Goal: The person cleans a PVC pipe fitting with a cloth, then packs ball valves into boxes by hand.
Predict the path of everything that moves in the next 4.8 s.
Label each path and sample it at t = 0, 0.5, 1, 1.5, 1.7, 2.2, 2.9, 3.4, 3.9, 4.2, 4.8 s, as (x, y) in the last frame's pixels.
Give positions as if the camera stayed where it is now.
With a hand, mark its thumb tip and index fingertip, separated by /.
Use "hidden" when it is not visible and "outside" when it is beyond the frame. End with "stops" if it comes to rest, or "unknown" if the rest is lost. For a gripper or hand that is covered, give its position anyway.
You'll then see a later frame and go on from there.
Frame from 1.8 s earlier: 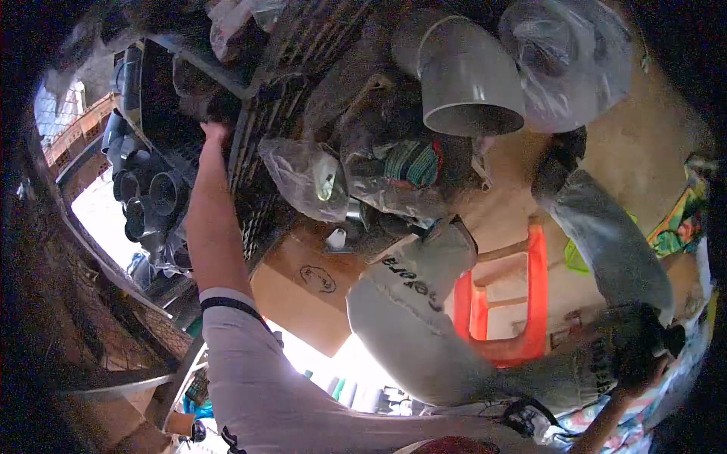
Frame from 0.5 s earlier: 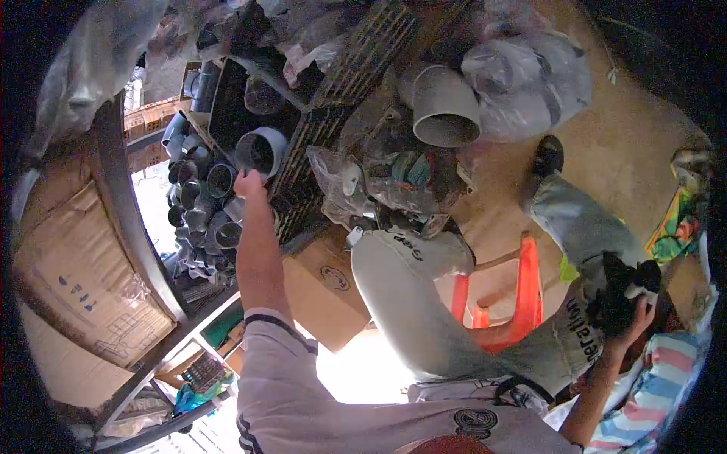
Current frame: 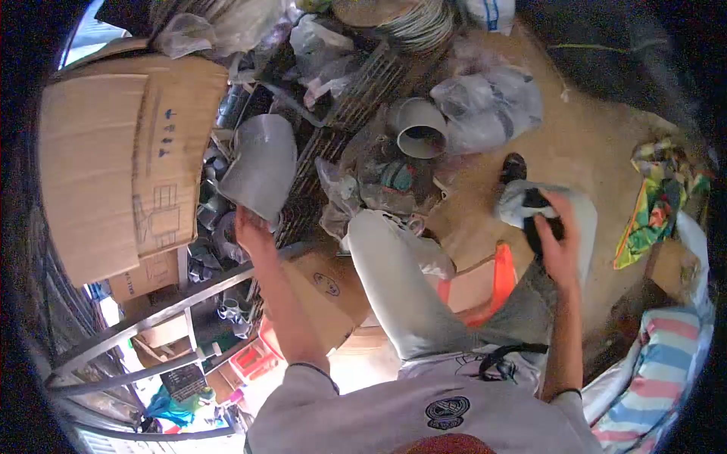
grey PVC elbow fitting: (260, 167) (492, 248) (562, 294) (557, 291) (576, 276) (573, 278) (561, 247) (565, 272) (543, 297) (546, 250) (565, 288)
black cloth: (543, 225) (529, 236) (509, 250) (485, 298) (476, 313) (511, 426) (527, 396) (536, 369) (513, 324) (522, 383) (493, 303)
left hand: (248, 211)/(243, 200) (430, 301)/(434, 272) (479, 331)/(475, 293) (501, 344)/(514, 288) (470, 315)/(476, 283) (505, 433)/(545, 444) (532, 399)/(568, 404) (550, 360)/(578, 342) (553, 317)/(554, 245) (525, 402)/(557, 400) (526, 302)/(543, 249)
right hand: (541, 222)/(545, 195) (527, 292)/(516, 248) (608, 327)/(576, 275) (613, 317)/(593, 265) (618, 308)/(602, 256) (605, 346)/(577, 275) (568, 316)/(567, 258) (563, 314)/(571, 258) (591, 329)/(561, 266) (599, 297)/(561, 257) (615, 331)/(588, 272)

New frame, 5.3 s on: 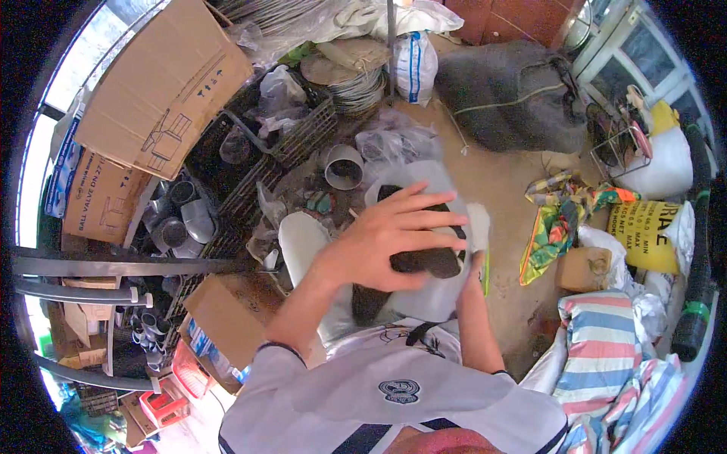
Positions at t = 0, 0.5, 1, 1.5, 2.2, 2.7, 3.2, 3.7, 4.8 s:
grey PVC elbow fitting: (423, 233) (426, 233) (418, 205) (412, 214) (435, 233) (414, 278) hidden hidden (396, 226)
black cloth: (409, 252) (396, 215) (430, 267) (414, 275) (379, 227) (468, 253) (394, 220) (423, 230) (391, 222)
left hand: (424, 270)/(460, 242) (409, 186)/(404, 156) (426, 304)/(463, 277) (411, 299)/(435, 282) (397, 235)/(395, 207) (454, 260)/(483, 245) (405, 230)/(409, 212) (427, 237)/(442, 220) (353, 248)/(342, 228)
right hand: (476, 245)/(445, 219) (450, 252)/(451, 208) (472, 239)/(430, 227) (471, 247)/(433, 223) (458, 248)/(428, 223) (471, 229)/(454, 205) unknown

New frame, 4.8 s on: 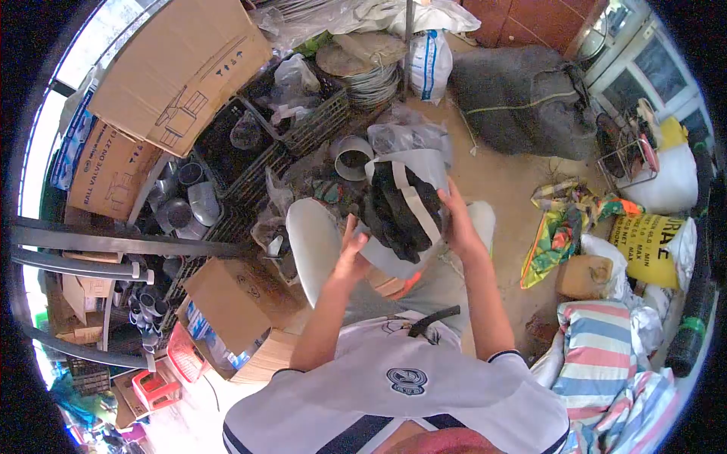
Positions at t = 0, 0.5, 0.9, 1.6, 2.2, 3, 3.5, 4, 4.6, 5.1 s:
grey PVC elbow fitting: (406, 216) (395, 221) (388, 219) (376, 208) (372, 209) (369, 207) (364, 183) (365, 156) (363, 157) (364, 176)
black cloth: (401, 211) (431, 199) (406, 210) (384, 178) (432, 163) (474, 188) (403, 117) (388, 170) (457, 168) (426, 92)
left hand: (362, 234)/(351, 216) (369, 232)/(360, 191) (358, 226)/(354, 198) (333, 213)/(326, 192) (325, 218)/(321, 210) (331, 192)/(340, 173) (361, 209)/(349, 190) (352, 205)/(358, 185) (347, 205)/(356, 189) (351, 225)/(367, 213)
right hand: (440, 192)/(441, 178) (437, 190)/(430, 181) (430, 226)/(431, 179) (424, 211)/(427, 176) (455, 188)/(445, 152) (453, 213)/(458, 181) (419, 157)/(415, 125) (407, 207)/(406, 175) (433, 183)/(417, 165) (432, 79)/(430, 81)

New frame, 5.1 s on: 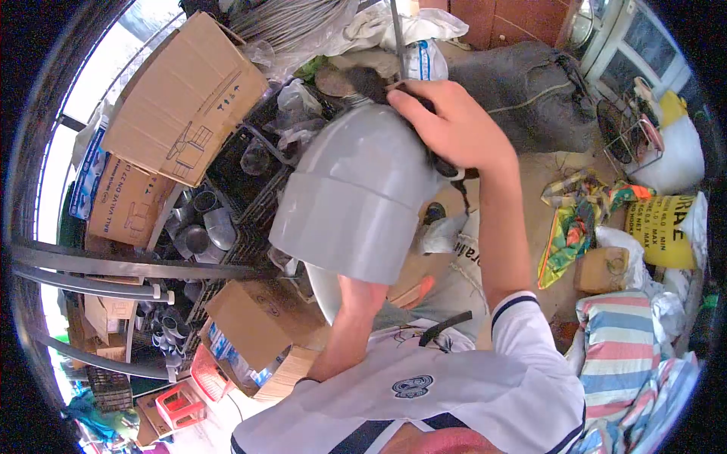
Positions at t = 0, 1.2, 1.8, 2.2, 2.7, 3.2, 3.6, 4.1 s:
grey PVC elbow fitting: (358, 193) (361, 176) (387, 184) (424, 203) (469, 197) (445, 208) (450, 183) (442, 208)
black cloth: (398, 108) (385, 191) (442, 237) (430, 223) (412, 198) (350, 196) (419, 223) (373, 199)
left hand: (349, 239)/(364, 227) (371, 238)/(374, 236) (357, 223)/(361, 220) (395, 220)/(400, 220) (400, 219)/(400, 198) (362, 218)/(352, 198) (434, 275)/(436, 247) (384, 200)/(378, 189)
right hand: (398, 96)/(402, 97) (422, 193)/(418, 174) (458, 195)/(453, 181) (434, 247)/(461, 170) (512, 228)/(480, 196) (477, 230)/(449, 209) (450, 207)/(452, 193) (461, 222)/(456, 203)

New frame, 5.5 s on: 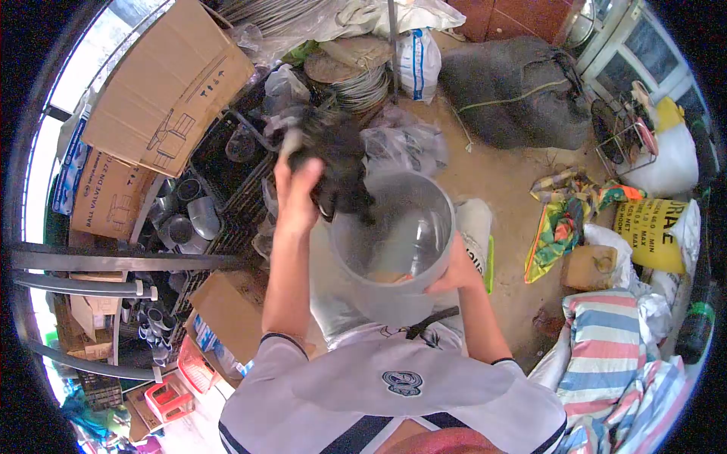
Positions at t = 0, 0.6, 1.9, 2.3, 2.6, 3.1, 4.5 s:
grey PVC elbow fitting: (393, 241) (398, 254) (395, 241) (388, 248) (386, 231) (380, 200) (419, 183)
black cloth: (329, 159) (401, 203) (371, 272) (378, 258) (383, 247) (390, 233) (414, 262)
left hand: (298, 164)/(314, 140) (379, 218)/(395, 202) (378, 246)/(391, 242) (380, 283)/(394, 269) (397, 249)/(400, 228) (376, 188)/(381, 180) (404, 234)/(417, 218)
right hand: (424, 293)/(432, 206) (429, 291)/(429, 205) (419, 281)/(412, 215) (414, 283)/(404, 221) (417, 260)/(398, 212) (428, 233)/(447, 207) (435, 232)/(434, 193)

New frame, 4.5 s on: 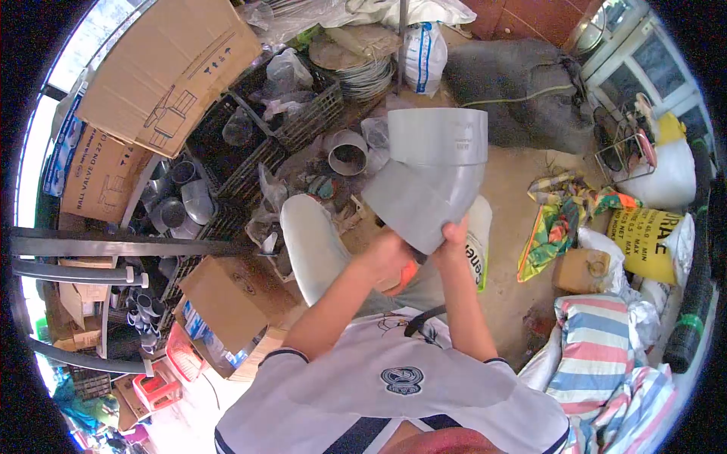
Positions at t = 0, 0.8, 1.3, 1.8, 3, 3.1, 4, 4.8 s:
grey PVC elbow fitting: (429, 176) (418, 205) (414, 218) (407, 211) (408, 208) (411, 213) (410, 213) (413, 220)
black cloth: (419, 255) (422, 220) (448, 223) (453, 204) (448, 196) (455, 216) hidden (449, 213)
left hand: (411, 227)/(424, 211) (399, 223)/(397, 202) (398, 249)/(394, 224) (419, 216)/(414, 191) (427, 223)/(425, 193) (416, 228)/(415, 199) (427, 238)/(428, 207) (424, 263)/(428, 232)
right hand: (445, 227)/(442, 187) (399, 269)/(414, 214) (401, 290)/(403, 249) (404, 265)/(415, 222) (406, 256)/(426, 204) (413, 260)/(423, 214) (461, 252)/(426, 195) (451, 227)/(423, 209)

